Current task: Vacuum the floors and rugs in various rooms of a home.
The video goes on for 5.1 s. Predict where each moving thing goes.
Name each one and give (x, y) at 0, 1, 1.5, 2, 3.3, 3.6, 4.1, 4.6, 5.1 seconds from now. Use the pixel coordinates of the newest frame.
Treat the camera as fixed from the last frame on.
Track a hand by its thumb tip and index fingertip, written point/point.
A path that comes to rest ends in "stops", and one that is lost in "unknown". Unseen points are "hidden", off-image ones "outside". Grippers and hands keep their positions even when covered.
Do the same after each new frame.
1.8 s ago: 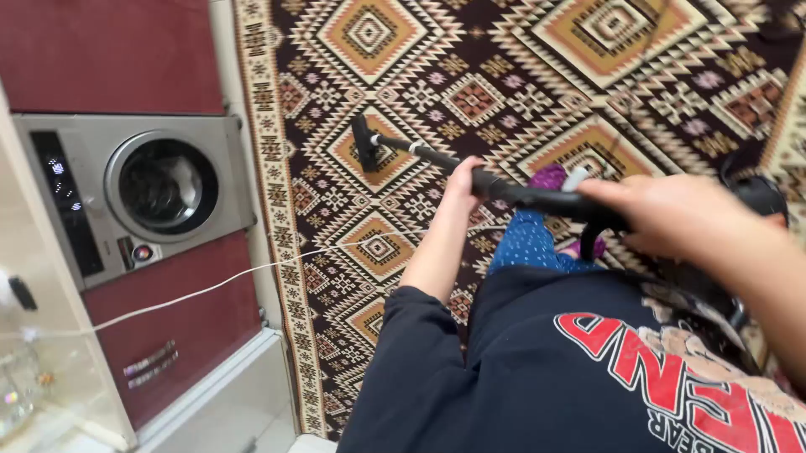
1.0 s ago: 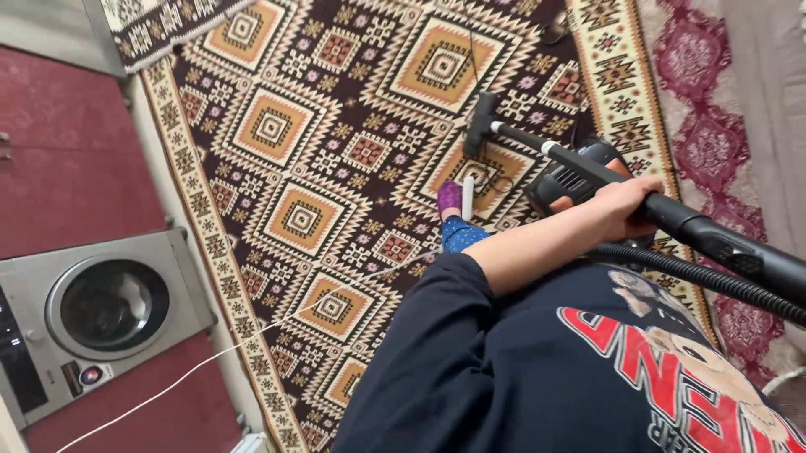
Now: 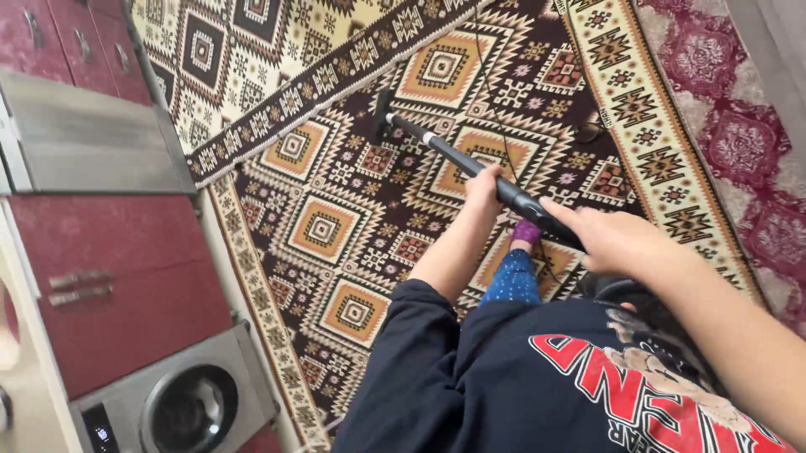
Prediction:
black vacuum wand with floor head and hose: (504, 191) (705, 354) (741, 419) (770, 274) outside outside outside outside outside
left hand: (500, 167)/(498, 173) (727, 344)/(675, 296) (759, 414)/(685, 333) (779, 256)/(756, 227) outside outside outside outside outside
right hand: (581, 264)/(539, 197) outside/(787, 415) outside (725, 386)/outside outside outside outside outside outside

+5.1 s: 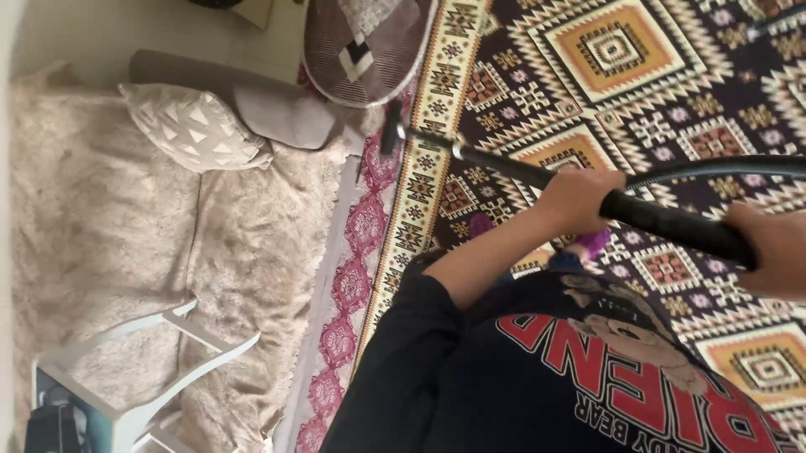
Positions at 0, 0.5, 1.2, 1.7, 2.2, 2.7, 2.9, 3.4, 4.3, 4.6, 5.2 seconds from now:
black vacuum wand with floor head and hose: (604, 201) (720, 182) (767, 100) outside outside outside outside outside outside outside outside
left hand: (607, 219)/(616, 194) (713, 196)/(717, 178) (738, 117)/(759, 92) (502, 11)/outside outside outside outside outside outside outside outside
right hand: (746, 271)/(735, 241) outside outside (576, 11)/outside outside outside outside outside outside outside outside

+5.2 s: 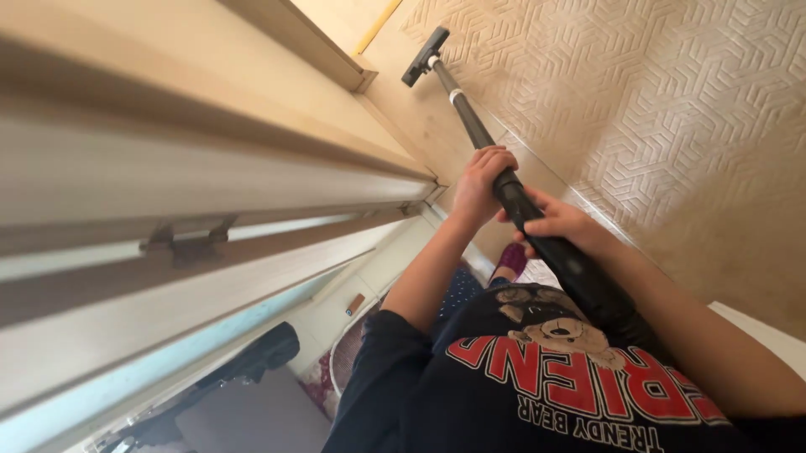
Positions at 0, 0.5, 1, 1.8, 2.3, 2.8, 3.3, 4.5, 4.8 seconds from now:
black vacuum wand with floor head and hose: (506, 185) (543, 43) outside (483, 43) (555, 229) (591, 213) (531, 111) (649, 193) (755, 18)
left hand: (511, 185)/(513, 169) (547, 49)/(548, 33) outside (483, 69)/(482, 42) (553, 233)/(554, 212) (584, 220)/(599, 201) (521, 120)/(533, 104) (624, 199)/(652, 192) (721, 30)/(770, 4)
right hand: (532, 224)/(506, 197) (624, 135)/(608, 63) outside (566, 79)/(526, 32) (674, 343)/(619, 258) (676, 350)/(679, 273) (541, 189)/(563, 134) (609, 317)/(680, 266) (669, 115)/(759, 60)

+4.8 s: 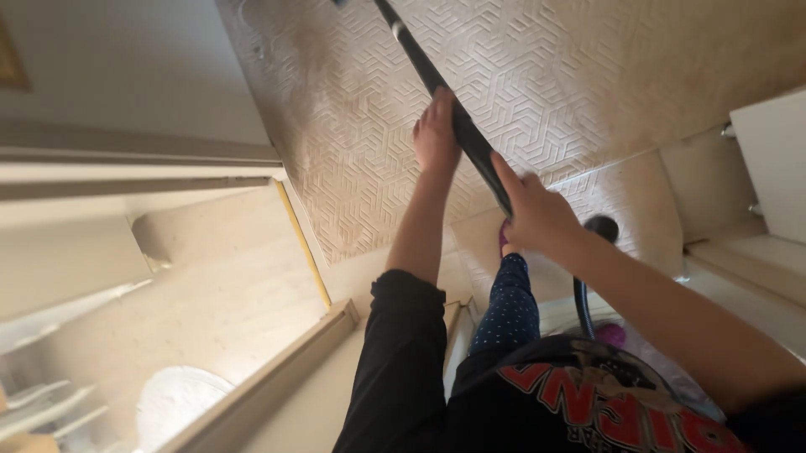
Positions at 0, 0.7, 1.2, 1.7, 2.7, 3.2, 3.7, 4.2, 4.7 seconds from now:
black vacuum wand with floor head and hose: (460, 123) (572, 209) (676, 432) (522, 305) (582, 299) outside outside outside outside
left hand: (456, 124)/(456, 93) (564, 208)/(566, 174) (672, 422)/(680, 419) (527, 291)/(527, 278) (565, 277)/(573, 268) outside outside (770, 425)/(785, 433) (780, 413)/(784, 416)
right hand: (507, 228)/(497, 154) (654, 368)/(639, 283) outside outside/(667, 409) outside/(676, 391) unknown

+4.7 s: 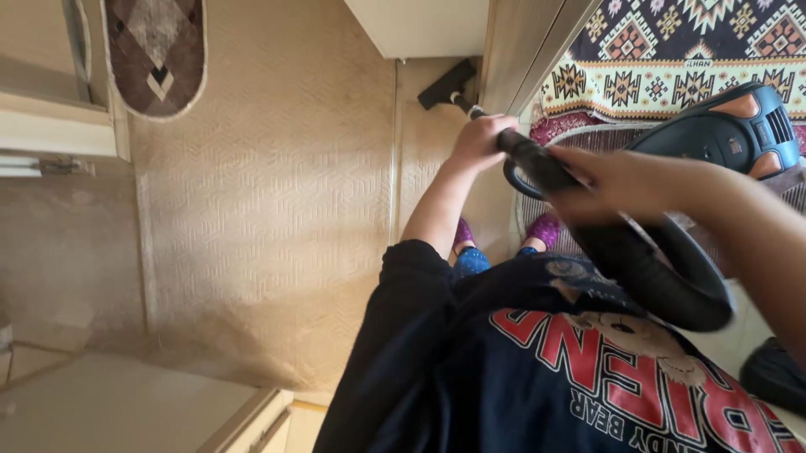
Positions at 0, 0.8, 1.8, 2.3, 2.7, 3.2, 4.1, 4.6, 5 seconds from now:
black vacuum wand with floor head and hose: (510, 141) (502, 163) (431, 188) (559, 168) (601, 175) (594, 193) (570, 235) (582, 178) (578, 214)
left hand: (512, 138)/(514, 137) (498, 140)/(502, 155) (423, 167)/(430, 171) (536, 150)/(537, 153) (565, 162)/(560, 162) (565, 180)/(563, 180) (537, 226)/(516, 236) (564, 161)/(549, 169) (547, 198)/(533, 199)
right hand: (553, 215)/(549, 151) (502, 152)/(489, 166) (428, 217)/(425, 198) (641, 230)/(598, 186) (721, 229)/(654, 167) (724, 241)/(639, 186) (730, 249)/(618, 230) (699, 206)/(623, 173) (723, 243)/(626, 207)

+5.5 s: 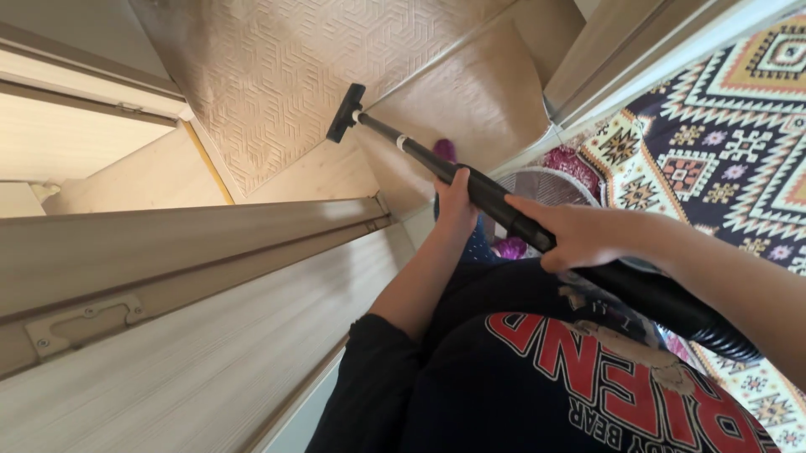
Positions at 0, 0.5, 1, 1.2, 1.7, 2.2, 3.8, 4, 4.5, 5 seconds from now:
black vacuum wand with floor head and hose: (476, 187) (515, 187) (549, 178) (578, 194) (652, 237) (595, 200) (438, 145) (442, 118) outside (463, 24)
left hand: (467, 171)/(451, 164) (507, 168)/(493, 159) (540, 156)/(520, 146) (575, 167)/(565, 167) (647, 207)/(643, 220) (592, 176)/(599, 177) (419, 124)/(425, 131) (440, 113)/(442, 116) outside/(528, 4) outside/(435, 26)
right hand: (549, 266)/(507, 191) (566, 284)/(549, 195) (620, 284)/(611, 198) (656, 264)/(654, 223) (755, 355)/(746, 286) unknown

